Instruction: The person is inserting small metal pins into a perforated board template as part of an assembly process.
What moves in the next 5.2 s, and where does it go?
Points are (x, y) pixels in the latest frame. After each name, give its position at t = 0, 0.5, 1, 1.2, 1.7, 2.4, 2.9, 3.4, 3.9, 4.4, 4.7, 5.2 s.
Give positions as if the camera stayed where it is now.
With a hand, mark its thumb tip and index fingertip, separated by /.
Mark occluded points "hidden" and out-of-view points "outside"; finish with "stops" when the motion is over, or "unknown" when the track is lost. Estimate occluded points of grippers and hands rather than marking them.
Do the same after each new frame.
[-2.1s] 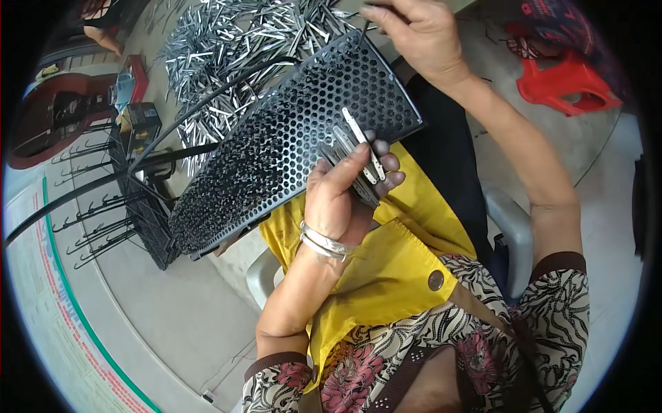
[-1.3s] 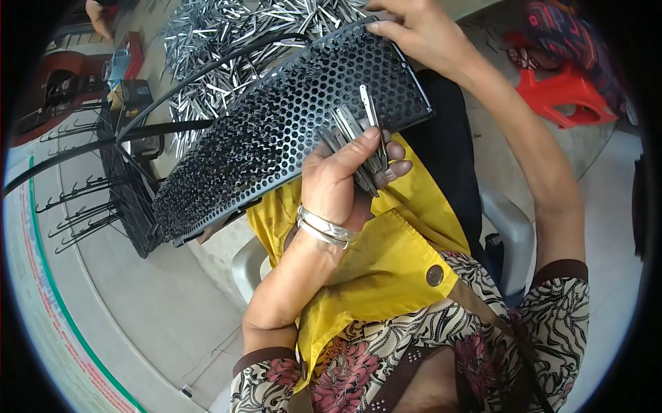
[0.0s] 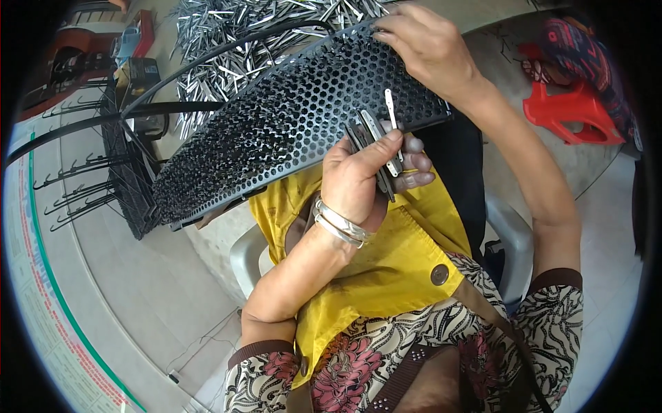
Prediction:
bunch of flat metal pins: (376, 150) (376, 145) (389, 147) (386, 145) (384, 148) (387, 156) (386, 160) (361, 167) (363, 176) (364, 162) (365, 173) (362, 169)
flat metal pin: (394, 122) (414, 64) (388, 28) hidden hidden hidden hidden hidden hidden hidden hidden hidden
flat metal pin: hidden hidden hidden hidden (418, 83) (398, 26) hidden hidden hidden hidden hidden hidden
flat metal pin: hidden hidden hidden hidden hidden hidden (391, 134) (391, 78) (354, 49) hidden hidden hidden
flat metal pin: hidden hidden hidden hidden hidden hidden hidden hidden hidden (382, 118) (378, 40) (356, 41)
left hand: (395, 133)/(397, 131) (393, 129)/(402, 121) (400, 134)/(414, 124) (400, 129)/(414, 121) (397, 130)/(412, 129) (400, 141)/(415, 139) (401, 139)/(420, 145) (370, 149)/(386, 144) (372, 156)/(387, 152) (376, 143)/(396, 137) (374, 157)/(395, 148) (369, 159)/(385, 157)
right hand: (388, 33)/(380, 24) (423, 42)/(420, 32) (399, 26)/(398, 23) (398, 43)/(393, 36) (429, 52)/(428, 43) (405, 30)/(401, 21) (393, 119)/(389, 105) (401, 55)/(403, 48) (365, 45)/(358, 42) (385, 91)/(383, 81) (401, 23)/(412, 15) (368, 42)/(371, 37)

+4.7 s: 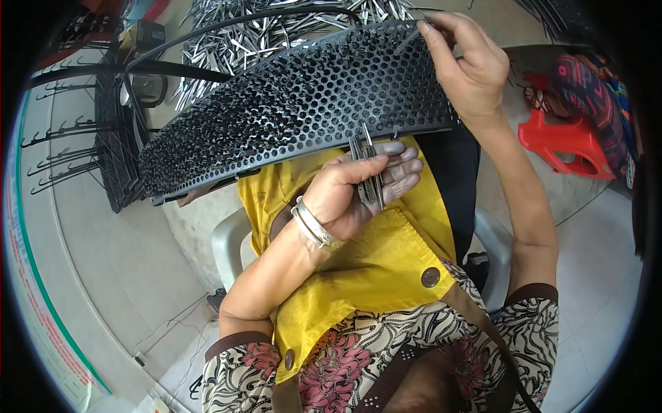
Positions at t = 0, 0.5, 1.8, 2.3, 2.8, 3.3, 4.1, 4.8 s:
bunch of flat metal pins: (367, 168) (363, 164) (375, 152) (365, 140) (359, 156) (371, 153) (382, 142) (374, 141)
flat metal pin: (408, 40) (384, 36) hidden hidden hidden hidden hidden hidden
flat metal pin: hidden hidden (388, 141) (381, 140) (419, 109) (431, 29) hidden hidden
flat metal pin: hidden hidden hidden hidden hidden hidden (390, 135) (402, 26)
left hand: (379, 154)/(400, 148) (372, 155)/(387, 156) (392, 152)/(395, 150) (366, 159)/(377, 157) (366, 165)/(373, 154) (378, 153)/(390, 141) (387, 134)/(402, 131) (382, 140)/(392, 130)
right hand: (433, 29)/(446, 24) (395, 40)/(400, 36) (391, 116)/(396, 114) (387, 113)/(391, 112) (435, 88)/(436, 86) (435, 32)/(440, 28) (391, 112)/(391, 108) (414, 29)/(416, 25)

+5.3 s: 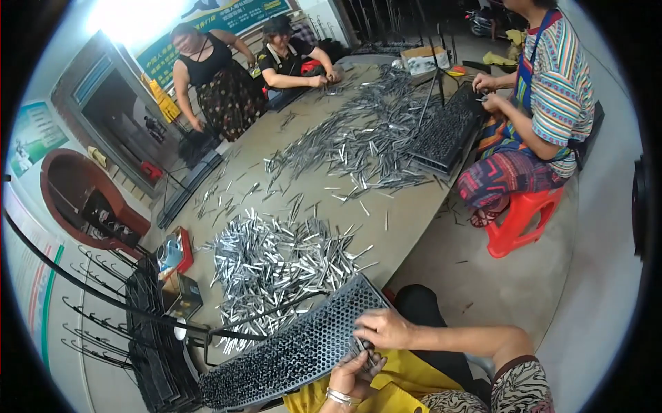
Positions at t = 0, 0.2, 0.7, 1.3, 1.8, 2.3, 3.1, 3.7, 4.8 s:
flat metal pin: hidden hidden (373, 349) (377, 350) (378, 349) (376, 350) (373, 352) (376, 321) (370, 272)
right hand: (356, 330)/(359, 326) (360, 337)/(359, 337) (367, 336)/(368, 331) stops

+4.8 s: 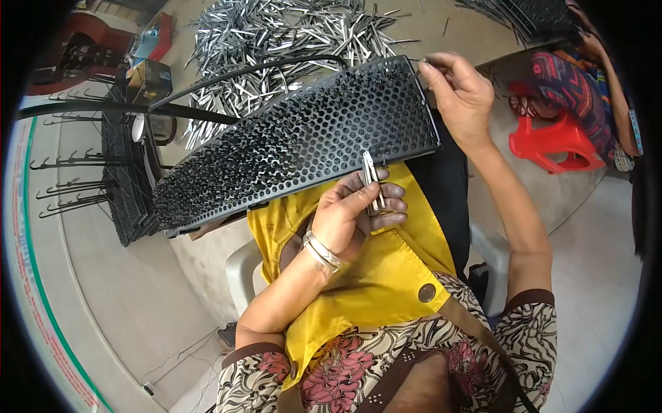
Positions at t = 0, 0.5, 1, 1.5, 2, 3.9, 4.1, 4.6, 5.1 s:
flat metal pin: hidden hidden hidden (403, 154) (421, 63) hidden hidden hidden hidden
flat metal pin: hidden hidden hidden hidden hidden hidden hidden (361, 181) (368, 80)
left hand: (374, 184)/(385, 174) (374, 180)/(385, 172) (376, 175)/(388, 169) (381, 176)/(394, 170) (374, 185)/(386, 177) (362, 175)/(375, 169) (363, 177)/(375, 170) (363, 171)/(377, 167) (370, 175)/(383, 169)
right hand: (424, 66)/(427, 58) (420, 58)/(425, 51) (401, 97)/(399, 85) (408, 128)/(404, 115) (425, 60)/(428, 51) (354, 84)/(350, 77) (358, 88)/(351, 81) (362, 149)/(358, 141) (380, 70)/(380, 62)

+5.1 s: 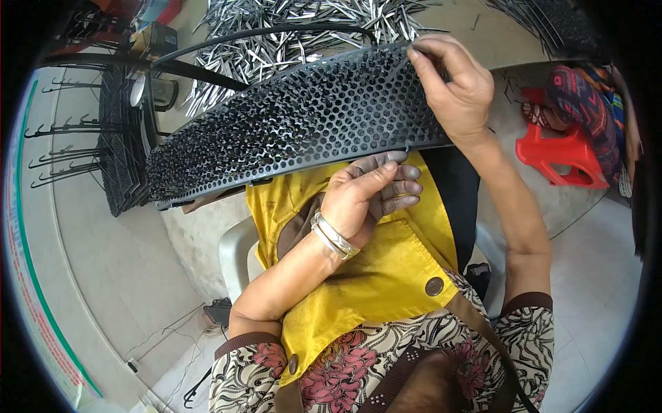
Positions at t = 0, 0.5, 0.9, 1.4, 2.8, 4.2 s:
flat metal pin: (401, 62) (384, 67) hidden hidden hidden hidden
left hand: (390, 162)/(402, 158) (385, 164)/(396, 157) (385, 160)/(396, 152) (378, 149)/(388, 139) (330, 17)/outside (333, 5)/outside
right hand: (415, 53)/(417, 46) (398, 74)/(391, 64) (387, 82)/(380, 75) (389, 75)/(388, 76) (440, 9)/(438, 6) (458, 23)/(457, 18)

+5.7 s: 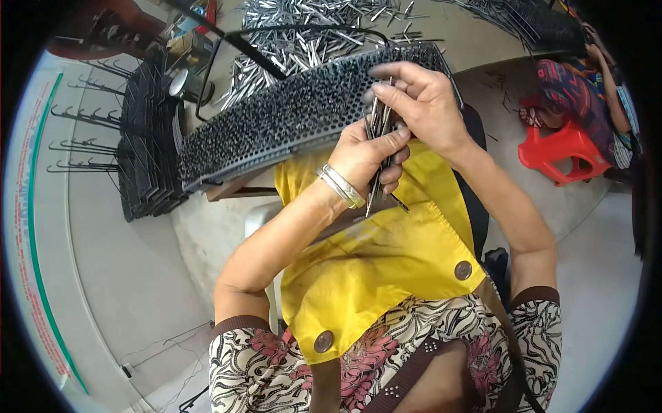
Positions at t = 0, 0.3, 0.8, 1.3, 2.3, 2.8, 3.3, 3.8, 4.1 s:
bunch of flat metal pins: (381, 139) (373, 184) (364, 216) (341, 179) (354, 131) (368, 145) (356, 166) (357, 169) (360, 160)
flat metal pin: hidden hidden hidden hidden hidden hidden hidden (387, 143) (389, 122)
left hand: (407, 131)/(401, 134) (398, 181)/(394, 181) (383, 193)/(383, 200) (336, 129)/(338, 136) (344, 98)/(350, 114) (378, 117)/(374, 133) (375, 151)/(373, 160) (375, 154)/(376, 161) (376, 146)/(379, 153)
right hand: (378, 92)/(375, 74) (380, 141)/(375, 137) (356, 174)/(356, 168) (354, 180)/(345, 179) (378, 124)/(370, 129) (398, 149)/(395, 164) (389, 134)/(385, 131) (397, 131)/(393, 129) (400, 106)/(397, 97)

